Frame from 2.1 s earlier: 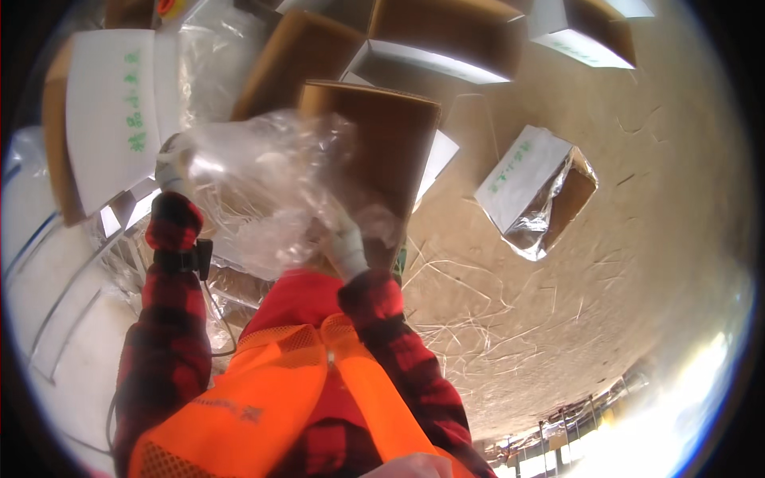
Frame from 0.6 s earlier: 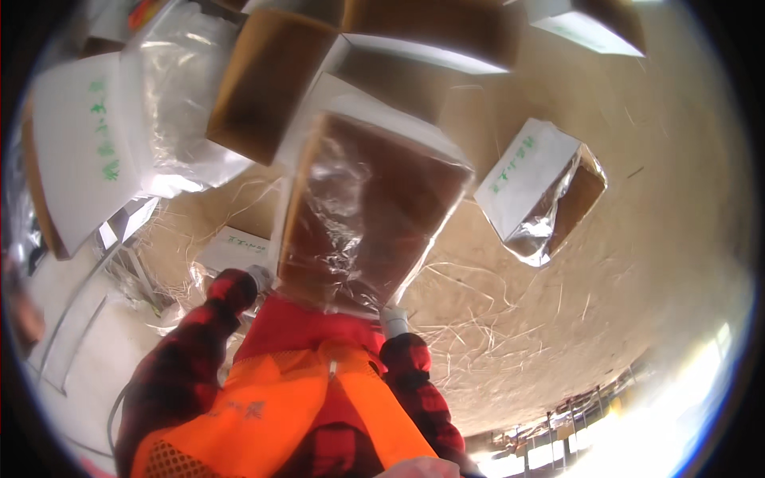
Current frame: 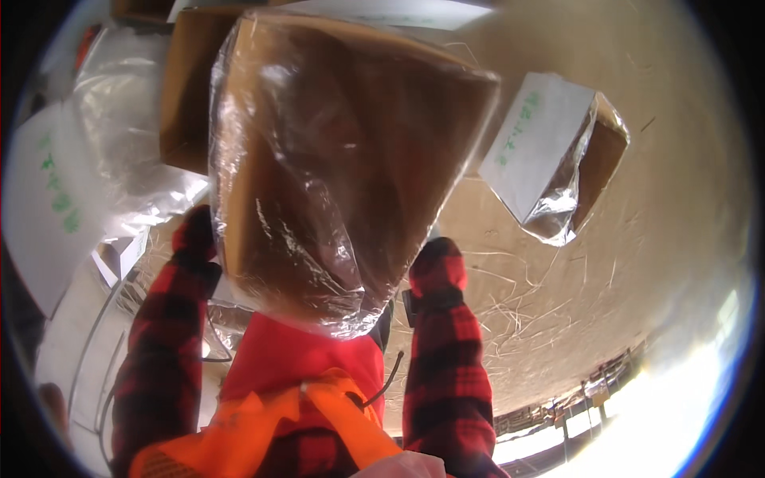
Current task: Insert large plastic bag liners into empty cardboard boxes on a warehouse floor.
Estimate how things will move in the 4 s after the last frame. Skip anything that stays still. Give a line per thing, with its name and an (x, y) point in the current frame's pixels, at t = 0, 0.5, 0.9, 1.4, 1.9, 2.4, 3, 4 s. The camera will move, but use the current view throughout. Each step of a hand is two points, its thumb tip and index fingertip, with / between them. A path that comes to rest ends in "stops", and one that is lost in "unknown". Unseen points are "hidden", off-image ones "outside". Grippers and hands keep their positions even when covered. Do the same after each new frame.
white cardboard box with green print: (341, 167) (314, 165) (434, 274) (609, 468) (634, 331) (613, 217) (627, 222) (591, 242)
clear plastic bag liner: (335, 179) (313, 172) (490, 328) hidden (645, 360) (622, 224) (635, 224) (584, 255)
left hand: (205, 219)/(205, 217) (208, 189)/(208, 183) (245, 199)/(250, 179) unknown
right hand: (418, 198)/(404, 183) (458, 220)/(468, 208) (445, 339)/(438, 335) (518, 426)/(509, 430) (603, 376)/(598, 374) (606, 254)/(605, 253) (581, 224)/(587, 222) (483, 322)/(476, 316)

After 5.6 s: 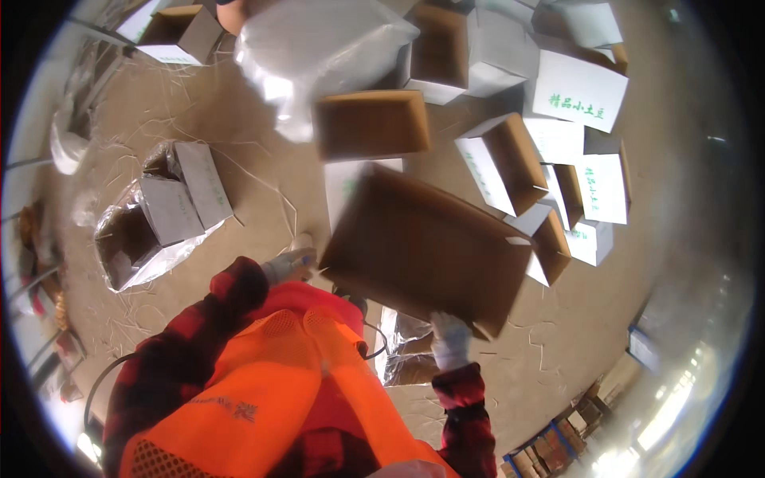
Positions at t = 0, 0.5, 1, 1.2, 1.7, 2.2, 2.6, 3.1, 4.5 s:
white cardboard box with green print: (424, 251) (364, 221) (368, 227) (367, 229) (366, 217) (391, 234) stops
clear plastic bag liner: hidden hidden hidden (302, 22) (309, 16) outside (248, 42) (248, 402) (348, 299)
crumpled clear plastic bag liner: hidden hidden hidden hidden hidden hidden hidden (175, 281) (391, 58)
left hand: (300, 262)/(306, 260) (290, 261)/(288, 254) (246, 141)/(237, 124) (281, 83)/(284, 60) (285, 37)/(286, 35) outside (190, 101)/(195, 109) (203, 345)/(210, 321) outside
right hand: (431, 328)/(429, 319) (370, 258)/(369, 254) (318, 271)/(321, 261) (301, 253)/(303, 246) (295, 204)/(299, 199) (279, 95)/(273, 106) (253, 77)/(271, 75) (277, 435)/(319, 431) outside

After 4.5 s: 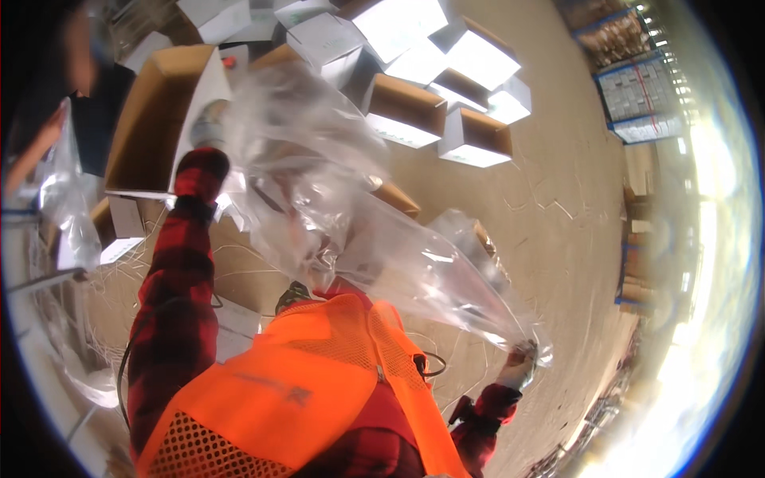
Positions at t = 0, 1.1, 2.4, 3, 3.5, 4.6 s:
clear plastic bag liner: (365, 233) (465, 256) (399, 270) (404, 275) (424, 311) (449, 355)
crumpled clear plastic bag liner: (293, 125) (311, 206) stops
left hand: (211, 111)/(216, 102) (359, 246)/(362, 250) (401, 330)/(404, 303) (416, 269)/(421, 259) (436, 299)/(452, 260) (447, 355)/(452, 328)
right hand: (527, 350)/(526, 343) (540, 262)/(533, 242) (425, 289)/(421, 280) (407, 302)/(443, 274) (466, 294)/(457, 288) (477, 344)/(469, 345)

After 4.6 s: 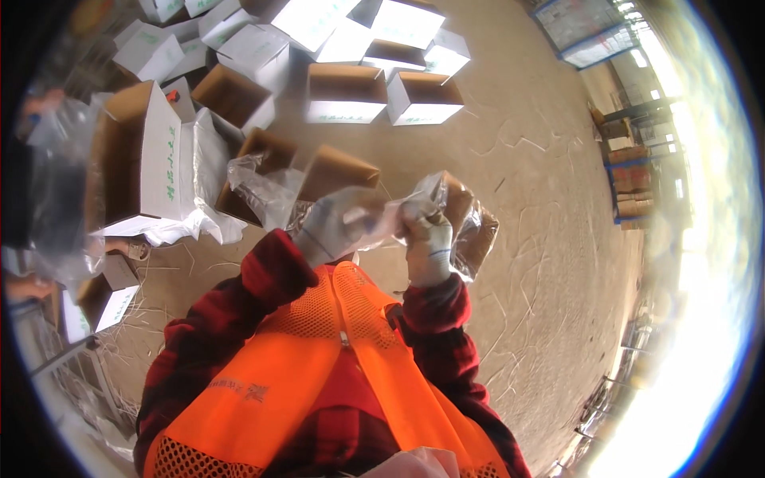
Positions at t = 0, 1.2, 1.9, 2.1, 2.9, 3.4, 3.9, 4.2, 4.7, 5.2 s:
clear plastic bag liner: (371, 221) (416, 146) (425, 210) (426, 214) (385, 214) (354, 202) (349, 208) (343, 212) (359, 202) (401, 188)
left hand: (374, 227)/(372, 200) (295, 110)/(300, 96) (443, 212)/(465, 126) (426, 185)/(434, 165) (368, 162)/(368, 153) (356, 201)/(358, 200) (319, 180)/(330, 182) (318, 189)/(330, 191) (319, 158)/(311, 143) (366, 180)/(364, 170)
right hand: (401, 204)/(395, 210) (604, 112)/(601, 111) (491, 170)/(484, 164) (484, 182)/(475, 180) (407, 199)/(398, 204) (375, 197)/(357, 210) (360, 206)/(356, 209) (378, 212)/(376, 215) (419, 205)/(416, 204) (411, 188)/(402, 176)

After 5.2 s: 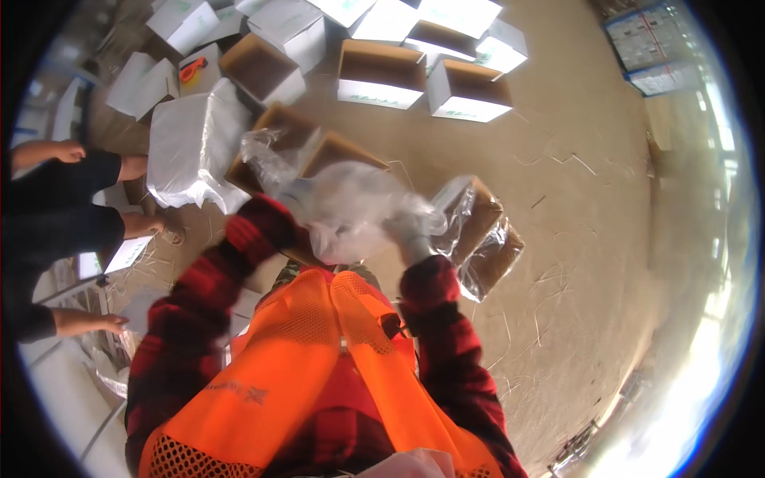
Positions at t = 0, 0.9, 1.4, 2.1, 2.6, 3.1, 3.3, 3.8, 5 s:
white cardboard box with green print: (335, 185) (335, 185) (335, 185) (335, 185) (325, 187) (328, 182) (312, 189) (336, 189) (526, 232)
clear plastic bag liner: (356, 213) (304, 209) (344, 161) (319, 195) (319, 198) (322, 190) (309, 194) (334, 189) (537, 240)
left hand: (316, 196)/(318, 183) (274, 184)/(281, 182) (288, 110)/(287, 111) (285, 185)/(286, 186) (271, 225)/(274, 224) (285, 194)/(286, 192) (284, 199)/(285, 197) (285, 202)/(289, 198) (422, 217)/(420, 218)
right hand: (361, 220)/(359, 198) (317, 221)/(323, 215) (415, 182)/(416, 184) (341, 245)/(338, 246) (320, 268)/(318, 265) (361, 175)/(360, 173) (366, 191)/(377, 189) (353, 227)/(355, 230) (523, 258)/(519, 261)

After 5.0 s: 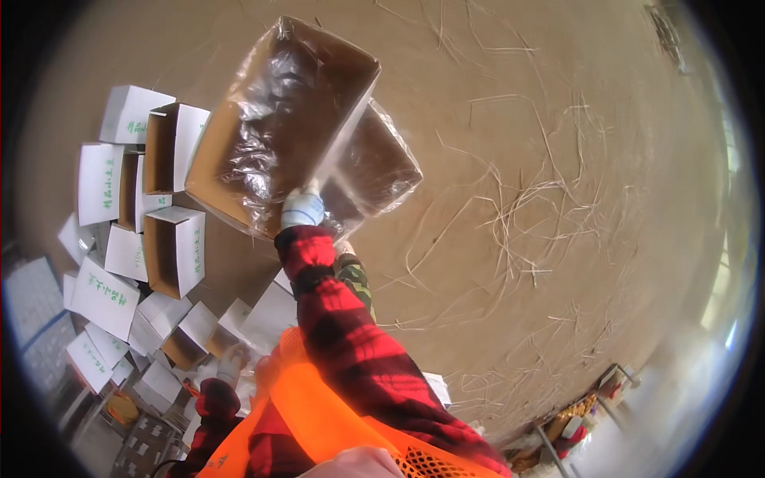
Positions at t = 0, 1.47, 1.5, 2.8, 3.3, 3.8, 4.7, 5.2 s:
white cardboard box with green print: (287, 125) (225, 200) stops
clear plastic bag liner: (285, 125) (279, 101) stops
crumpled clear plastic bag liner: (239, 376) (239, 376) (239, 376) (239, 376) (239, 376) (239, 376) (234, 370) (210, 406)
white cardboard box with green print: (174, 251) (174, 251) (174, 251) (174, 251) (167, 251) (182, 260) (245, 336) (247, 348)
left hand: (234, 352)/(238, 346) (262, 389)/(265, 383) (267, 394)/(270, 387) (257, 415)/(258, 411) (250, 394)/(255, 389) (244, 384)/(247, 378) (251, 371)/(250, 371) (229, 420)/(225, 416)
right hand: (295, 185)/(307, 181) (230, 249)/(237, 254) (231, 269)/(238, 271) (209, 348)/(213, 342) (161, 264)/(160, 261) (170, 283)/(171, 276) (245, 385)/(249, 382) (240, 406)/(246, 402)

